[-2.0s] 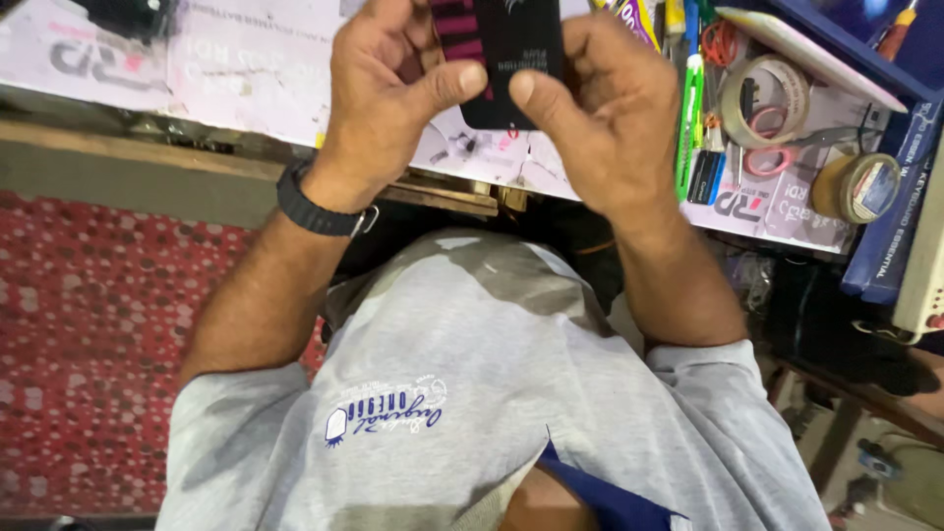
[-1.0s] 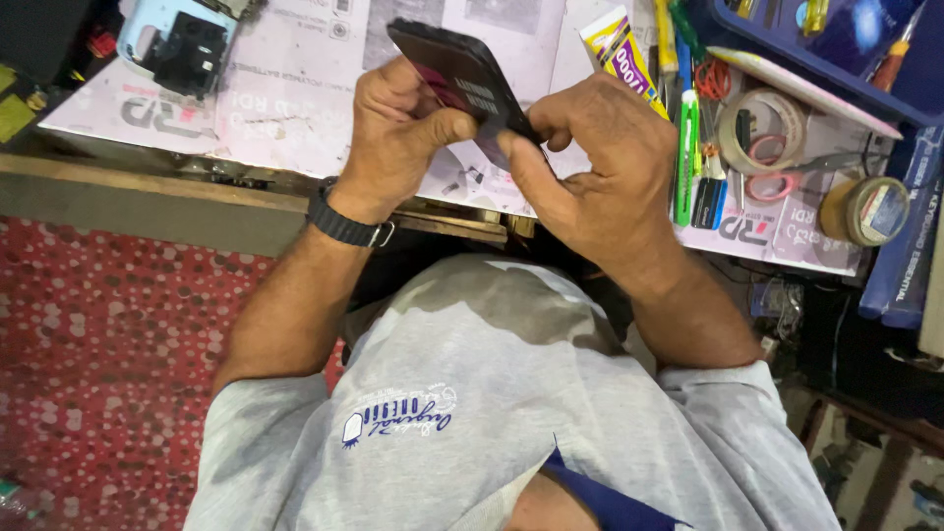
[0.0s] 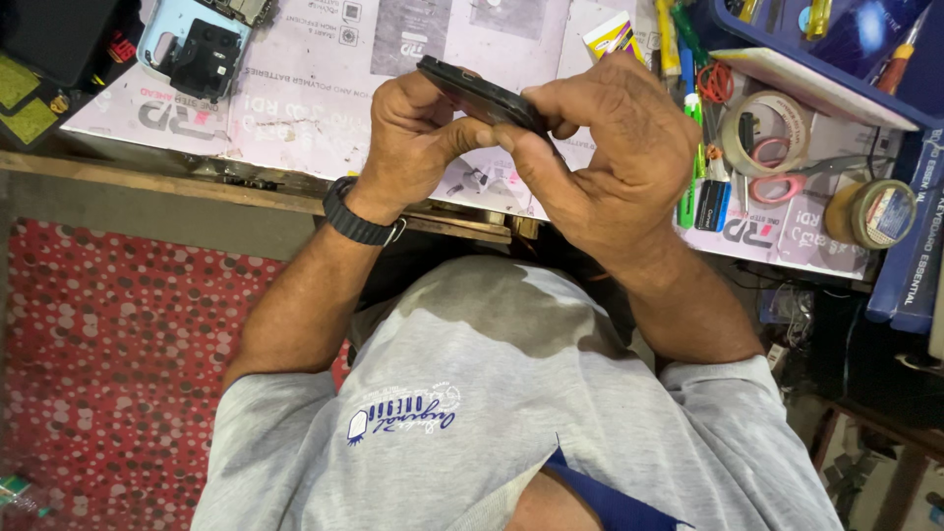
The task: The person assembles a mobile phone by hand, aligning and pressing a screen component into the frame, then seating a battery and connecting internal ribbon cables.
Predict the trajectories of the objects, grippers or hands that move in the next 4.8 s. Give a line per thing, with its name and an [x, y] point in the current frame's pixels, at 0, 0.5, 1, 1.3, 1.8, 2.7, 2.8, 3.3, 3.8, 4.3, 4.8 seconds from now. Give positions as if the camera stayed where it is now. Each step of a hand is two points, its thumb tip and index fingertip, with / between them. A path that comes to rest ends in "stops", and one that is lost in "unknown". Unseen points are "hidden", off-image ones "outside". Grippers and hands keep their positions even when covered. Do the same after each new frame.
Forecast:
black phone frame with screen: [484, 97] [493, 103] [531, 114] [536, 113] [535, 118] [529, 122] [527, 126] [486, 128] [461, 139] [464, 143] [468, 153]
left hand: [493, 137]/[493, 104] [500, 141]/[494, 111] [519, 127]/[507, 90] [523, 120]/[503, 77] [516, 124]/[500, 93] [512, 124]/[492, 97] [506, 141]/[489, 90] [443, 87]/[473, 99] [452, 123]/[454, 131] [448, 126]/[453, 141] unknown
right hand: [504, 118]/[532, 101] [511, 120]/[540, 100] [543, 122]/[575, 99] [543, 127]/[578, 102] [540, 128]/[575, 105] [533, 132]/[564, 106] [537, 140]/[568, 116] [513, 205]/[497, 200] [502, 188]/[481, 186] [495, 118]/[500, 110] [510, 112]/[513, 109]

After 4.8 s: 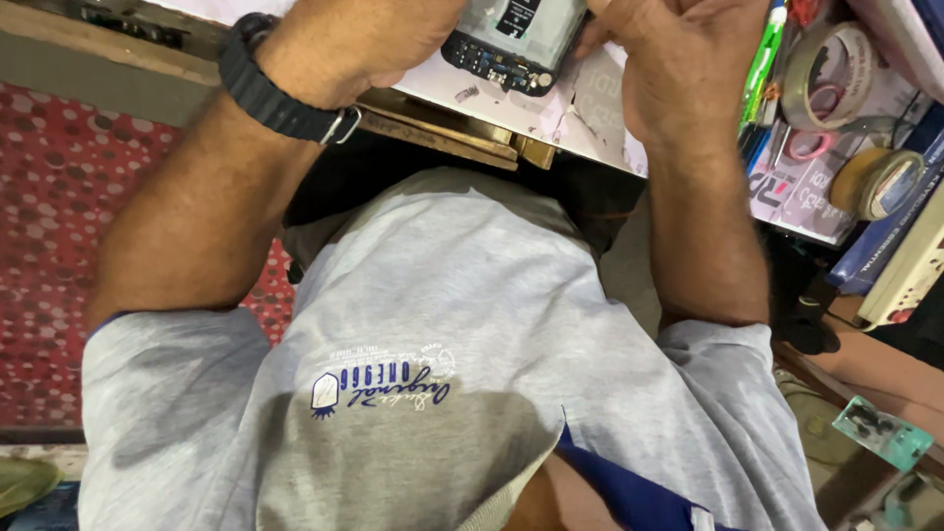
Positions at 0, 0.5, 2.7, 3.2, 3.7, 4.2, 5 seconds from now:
black phone frame with screen: [518, 18] [526, 31] hidden outside outside outside outside

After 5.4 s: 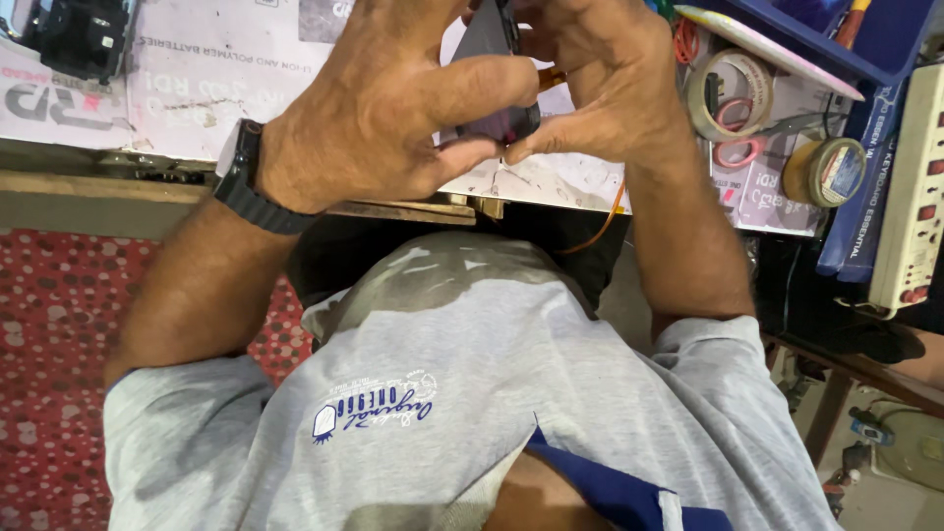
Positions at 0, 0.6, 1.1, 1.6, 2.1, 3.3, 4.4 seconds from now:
black phone frame with screen: [496, 66] [496, 94] [496, 100] [488, 97] [487, 94] [483, 91] [543, 208]
left hand: [489, 152]/[506, 101] [497, 144]/[516, 93] [499, 161]/[512, 96] [495, 142]/[505, 84] [499, 138]/[490, 84] [496, 132]/[494, 72] [477, 178]/[512, 126]
right hand: [518, 166]/[523, 1] [528, 164]/[520, 13] [530, 158]/[518, 16] [524, 155]/outside [521, 152]/outside [514, 143]/outside [563, 177]/[500, 107]

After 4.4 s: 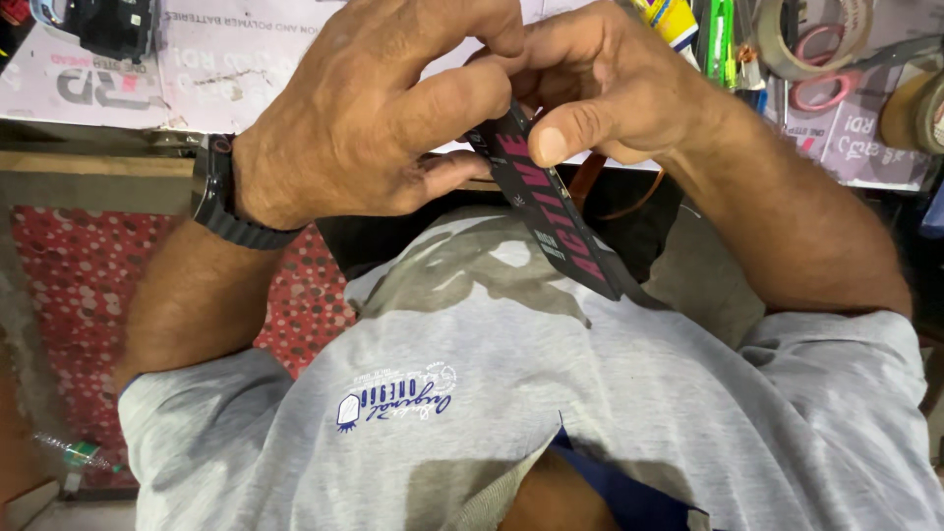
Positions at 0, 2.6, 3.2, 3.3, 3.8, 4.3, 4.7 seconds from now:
black phone frame with screen: [534, 189] [393, 112] [404, 98] [407, 97] [455, 72] [493, 73] [501, 115]
left hand: [465, 166]/[468, 106] [299, 127]/[424, 74] [315, 98]/[428, 59] [326, 93]/[433, 60] [432, 108]/[425, 36] [493, 163]/[471, 59] [473, 157]/[476, 62]
right hand: [549, 152]/[483, 90] [603, 54]/[615, 19] [490, 141]/[494, 93] [488, 139]/[493, 91] [496, 144]/[519, 34] [504, 104]/[525, 2] [513, 140]/[525, 41]

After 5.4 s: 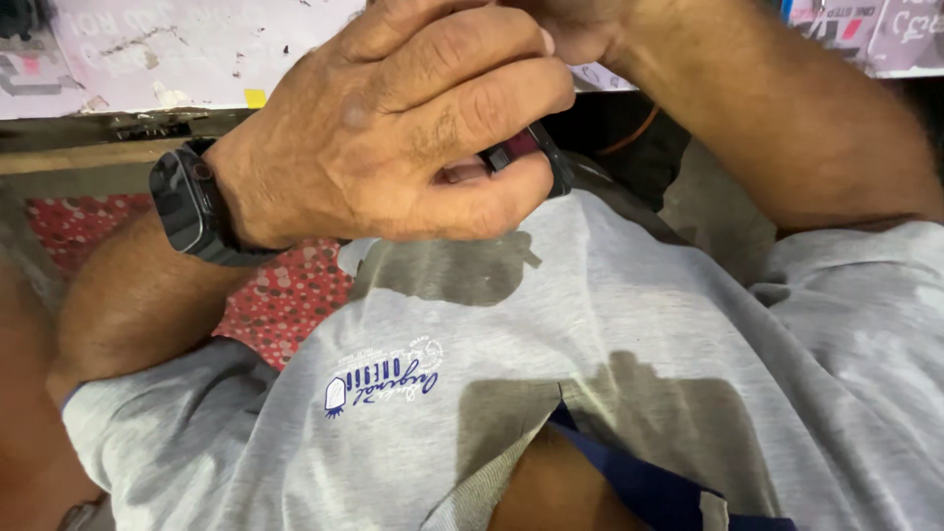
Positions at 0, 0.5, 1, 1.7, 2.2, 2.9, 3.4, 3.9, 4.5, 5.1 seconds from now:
black phone frame with screen: [516, 145] [501, 136] [496, 132] [492, 108] outside [444, 12] [463, 17] outside outside [493, 96]
left hand: [462, 135]/[486, 163] [475, 128]/[506, 159] [485, 132]/[519, 162] [469, 113]/[494, 137] [449, 64]/outside [457, 110]/outside [430, 108]/outside [440, 101]/[440, 42] [444, 91]/[437, 73] [448, 101]/[425, 45]

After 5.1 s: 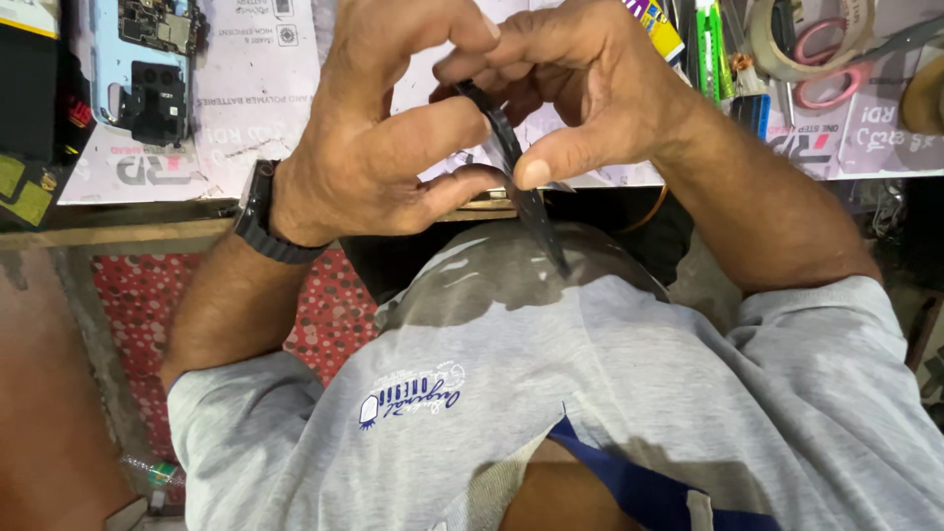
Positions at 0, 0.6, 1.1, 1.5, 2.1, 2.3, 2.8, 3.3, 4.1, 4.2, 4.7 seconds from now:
black phone frame with screen: [513, 170] [545, 198] [547, 201] [534, 193] [476, 118] [475, 114] [478, 121] [479, 119] [482, 150] [482, 146] [551, 203]
left hand: [480, 174]/[464, 133] [494, 179]/[464, 112] [493, 179]/[462, 118] [491, 174]/[457, 118] [494, 199]/[467, 138] [499, 190]/[469, 140] [487, 198]/[465, 140] [487, 196]/[469, 135] [483, 192]/[467, 132] [488, 192]/[456, 128] [482, 185]/[461, 135]
right hand: [528, 177]/[471, 67] [528, 159]/[461, 100] [531, 151]/[459, 95] [521, 160]/[457, 93] [518, 199]/[469, 66] [516, 197]/[464, 52] [518, 205]/[459, 46] [520, 205]/[465, 46] [509, 199]/[457, 88] [518, 196]/[461, 59] [525, 156]/[455, 97]

